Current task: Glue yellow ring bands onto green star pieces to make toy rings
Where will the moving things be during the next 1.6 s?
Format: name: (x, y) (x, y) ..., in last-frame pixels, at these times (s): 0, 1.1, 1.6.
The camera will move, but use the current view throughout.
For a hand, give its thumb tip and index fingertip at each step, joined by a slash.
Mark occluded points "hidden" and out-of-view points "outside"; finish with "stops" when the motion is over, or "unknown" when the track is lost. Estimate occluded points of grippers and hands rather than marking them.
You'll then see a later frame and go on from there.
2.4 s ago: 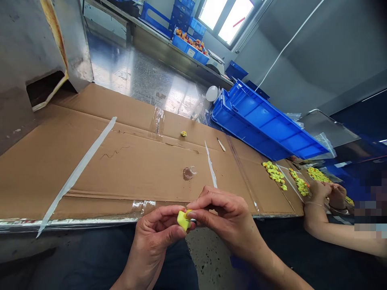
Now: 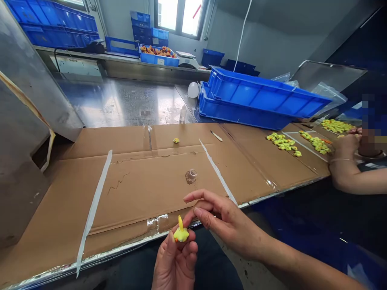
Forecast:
green star piece: (181, 235) (185, 244) (187, 247)
yellow ring band: (180, 222) (187, 233) (185, 236)
left hand: (179, 234)/(183, 224) (185, 245)/(187, 231) (186, 252)/(184, 235)
right hand: (193, 207)/(185, 201) (209, 232)/(199, 217) (207, 230)/(196, 219)

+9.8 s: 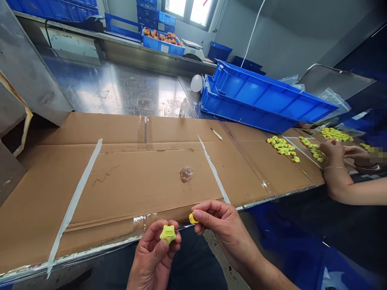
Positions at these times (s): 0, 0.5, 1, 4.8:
yellow ring band: (193, 218) (196, 203) (197, 173) hidden
right hand: (193, 210)/(192, 212) (196, 197)/(196, 196) (198, 168)/(198, 170) (189, 165)/(187, 170)

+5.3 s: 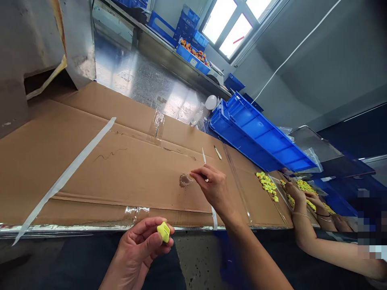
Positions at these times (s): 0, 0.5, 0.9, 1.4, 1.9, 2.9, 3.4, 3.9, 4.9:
green star piece: (164, 232) (164, 232) (164, 231) (164, 231) (163, 232) (164, 238) (165, 238) (165, 240) (166, 253)
yellow ring band: hidden hidden (198, 177) (195, 176) (197, 178) (175, 230) (173, 229) (171, 232) (176, 253)
left hand: (164, 231)/(165, 222) (164, 229)/(165, 221) (163, 227)/(166, 220) (163, 230)/(165, 221) (163, 228)/(166, 220) (166, 245)/(164, 224) (165, 246)/(164, 225) (168, 245)/(164, 226) (178, 269)/(165, 244)
right hand: (193, 173)/(191, 176) (194, 173)/(191, 177) (199, 172)/(199, 175) (196, 171)/(196, 174) (197, 174)/(198, 176) (175, 224)/(176, 221) (173, 225)/(172, 223) (172, 228)/(168, 230) (176, 256)/(172, 246)

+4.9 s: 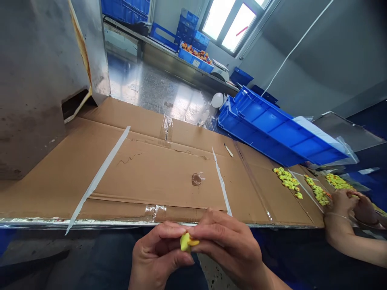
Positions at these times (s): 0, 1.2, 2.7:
green star piece: (185, 242) (177, 233) (168, 249)
yellow ring band: (193, 242) (177, 223) (178, 233)
left hand: (196, 257)/(184, 234) (174, 232)/(175, 221) (162, 236)/(169, 253)
right hand: (194, 245)/(189, 235) (208, 211)/(197, 196) (204, 250)/(203, 232)

